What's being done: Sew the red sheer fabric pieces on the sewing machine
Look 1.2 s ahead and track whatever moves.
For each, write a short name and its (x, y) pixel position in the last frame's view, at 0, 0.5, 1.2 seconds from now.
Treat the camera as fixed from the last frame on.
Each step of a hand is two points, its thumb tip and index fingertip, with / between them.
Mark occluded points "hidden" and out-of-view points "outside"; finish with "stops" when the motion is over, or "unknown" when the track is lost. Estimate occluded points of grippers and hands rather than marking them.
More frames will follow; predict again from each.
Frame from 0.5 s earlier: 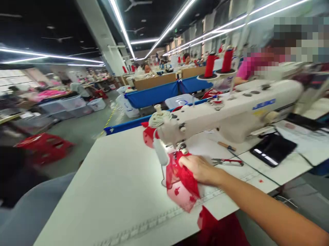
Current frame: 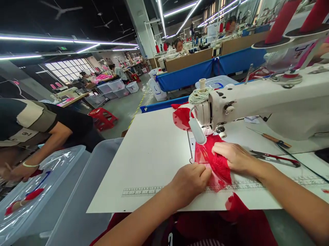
left hand: (205, 175)/(205, 179) (197, 157)/(201, 162) (202, 153)/(203, 154)
right hand: (222, 158)/(221, 160) (224, 159)/(217, 162) (214, 151)/(212, 152)

